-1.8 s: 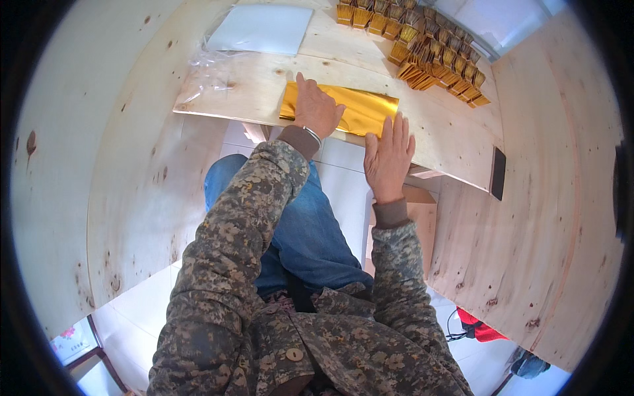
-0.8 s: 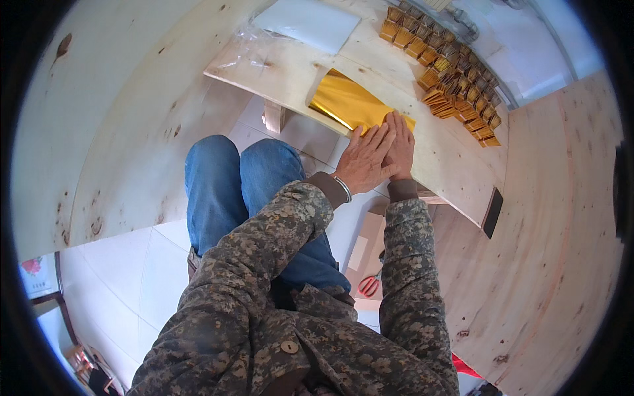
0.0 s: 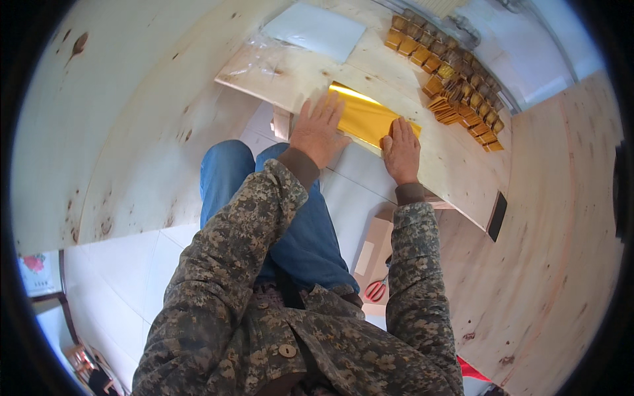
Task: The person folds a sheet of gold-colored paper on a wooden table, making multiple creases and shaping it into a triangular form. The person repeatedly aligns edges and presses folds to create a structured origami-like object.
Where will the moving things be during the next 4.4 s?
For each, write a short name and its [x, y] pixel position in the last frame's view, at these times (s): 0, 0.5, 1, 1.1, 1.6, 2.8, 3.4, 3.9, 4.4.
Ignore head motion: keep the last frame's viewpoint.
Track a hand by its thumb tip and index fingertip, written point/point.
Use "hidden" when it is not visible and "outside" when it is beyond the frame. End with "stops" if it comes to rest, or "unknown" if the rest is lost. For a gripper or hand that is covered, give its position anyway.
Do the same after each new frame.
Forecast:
left hand: [346, 135]/[338, 100] [358, 125]/[363, 99] [352, 117]/[361, 99] [350, 117]/[360, 99] [349, 116]/[359, 98] [321, 140]/[345, 117] [345, 113]/[338, 102] [343, 114]/[343, 98] [354, 142]/[345, 117]
right hand: [386, 137]/[397, 120] [384, 141]/[396, 123] [320, 149]/[350, 124] [325, 151]/[358, 130] [372, 161]/[403, 154] [340, 150]/[360, 131] [362, 133]/[365, 128] [363, 137]/[367, 125] [369, 136]/[367, 116]

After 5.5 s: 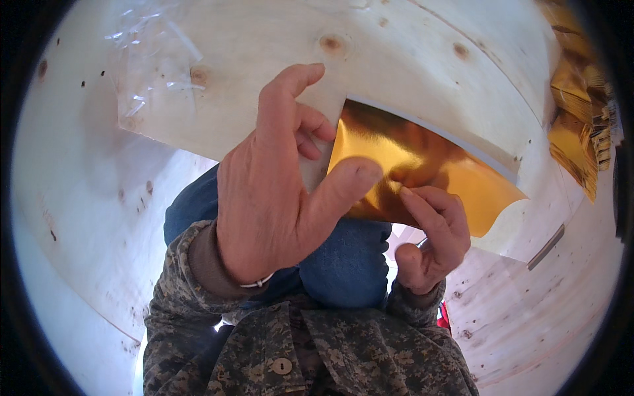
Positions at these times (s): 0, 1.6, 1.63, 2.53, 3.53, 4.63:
gold foil paper sheet: [416, 170] [425, 187] [425, 188] [428, 229] outside [302, 278]
left hand: [360, 164]/[311, 68] [349, 136]/[351, 80] [349, 134]/[351, 78] [433, 249]/[498, 216] outside [227, 265]/[232, 248]
right hand: [388, 250]/[409, 189] [468, 204]/[497, 189] [465, 206]/[495, 192] [449, 270]/[444, 262] outside [405, 265]/[402, 261]

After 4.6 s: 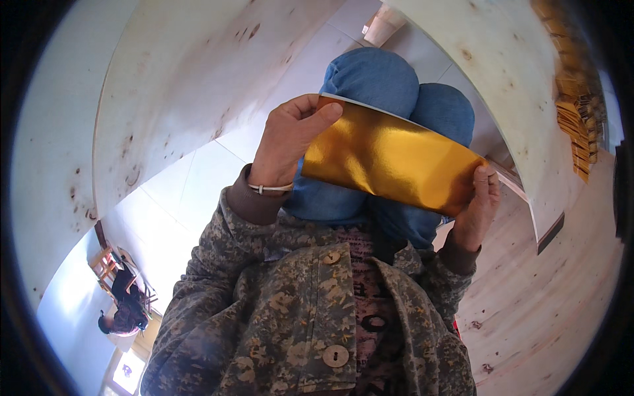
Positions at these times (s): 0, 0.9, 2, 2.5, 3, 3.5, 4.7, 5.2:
gold foil paper sheet: [396, 160] [441, 168] [457, 195] [448, 190] [445, 184] [448, 183] [452, 193] [457, 206]
left hand: [336, 107]/[336, 104] [329, 80]/[346, 88] [286, 79]/[305, 68] [357, 104]/[367, 99] [382, 112]/[388, 105] [395, 125]/[402, 112] [382, 124]/[393, 116] [303, 90]/[327, 81]
right hand: [481, 168]/[477, 167] [523, 200]/[519, 194] [540, 229]/[536, 226] [539, 224]/[533, 222] [539, 226]/[536, 213] [541, 228]/[536, 216] [539, 231]/[536, 223] [536, 233]/[536, 227]

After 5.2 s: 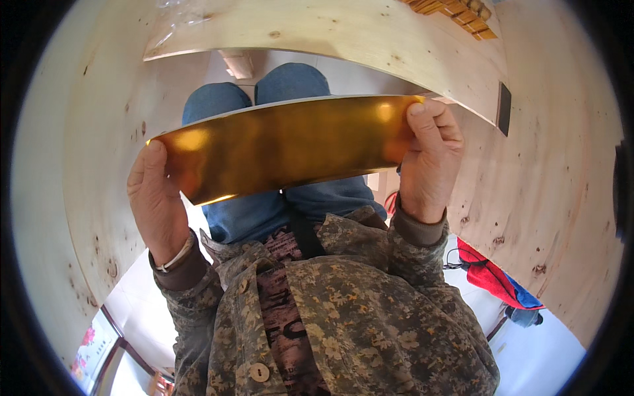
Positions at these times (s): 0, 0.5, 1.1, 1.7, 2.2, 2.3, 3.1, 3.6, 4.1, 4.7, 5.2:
gold foil paper sheet: [284, 146] [303, 143] [294, 142] [294, 133] [329, 39] [334, 33] [333, 31] [333, 32] [331, 33] [341, 31] [347, 25]
left hand: [148, 151]/[164, 137] [150, 148]/[163, 136] [181, 140]/[192, 129] [187, 118]/[204, 114] [265, 4]/[262, 12] outside/[269, 4] outside [317, 0]/[345, 1] [313, 14]/[340, 18] [319, 14]/[341, 19] [319, 13]/[344, 17]
right hand: [417, 103]/[416, 98] [417, 105]/[413, 106] [435, 110]/[426, 110] [438, 100]/[430, 97] [412, 37]/[407, 40] [406, 33]/[402, 36] [398, 30]/[401, 32] [395, 31]/[398, 33] [401, 32]/[407, 33] [306, 59]/[306, 21] [294, 61]/[295, 15]

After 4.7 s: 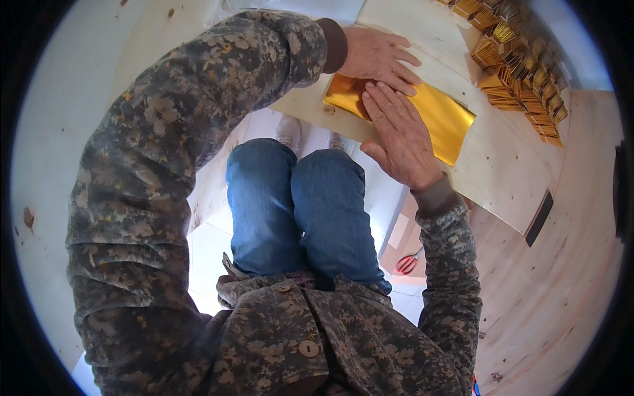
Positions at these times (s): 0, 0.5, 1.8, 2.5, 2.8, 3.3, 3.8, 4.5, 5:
gold foil paper sheet: [404, 114] [413, 110] [406, 114] [400, 108] [401, 108] [402, 110] [403, 96] stops
right hand: [358, 144]/[369, 95] [345, 139]/[359, 82] [335, 147]/[330, 96] [421, 89]/[417, 71] [427, 96]/[418, 87] [416, 98]/[402, 75] [414, 92]/[402, 74] [415, 91]/[405, 72] [410, 94]/[402, 74]

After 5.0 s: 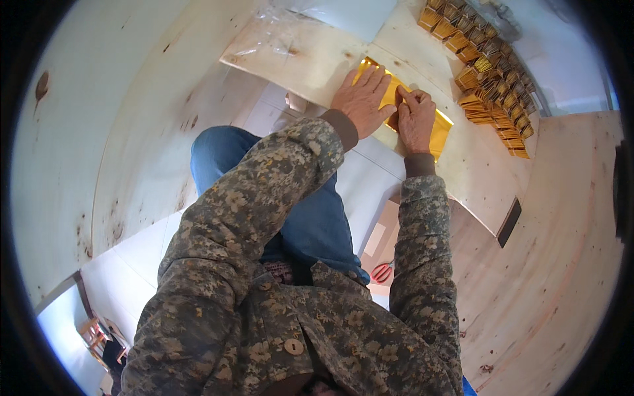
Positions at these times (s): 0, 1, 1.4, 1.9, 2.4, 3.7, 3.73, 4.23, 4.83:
left hand: [390, 107]/[385, 74] [375, 99]/[387, 77] [375, 98]/[385, 76] [376, 95]/[384, 74] [376, 95]/[384, 73] [379, 100]/[384, 73] [375, 104]/[382, 75] [329, 127]/[351, 109] [365, 102]/[364, 88]
right hand: [404, 104]/[399, 88] [352, 113]/[386, 97] [367, 101]/[395, 98] [347, 110]/[383, 98] [373, 136]/[415, 140] [381, 106]/[390, 92] [380, 108]/[389, 94] [359, 138]/[376, 113] [376, 119]/[380, 117]

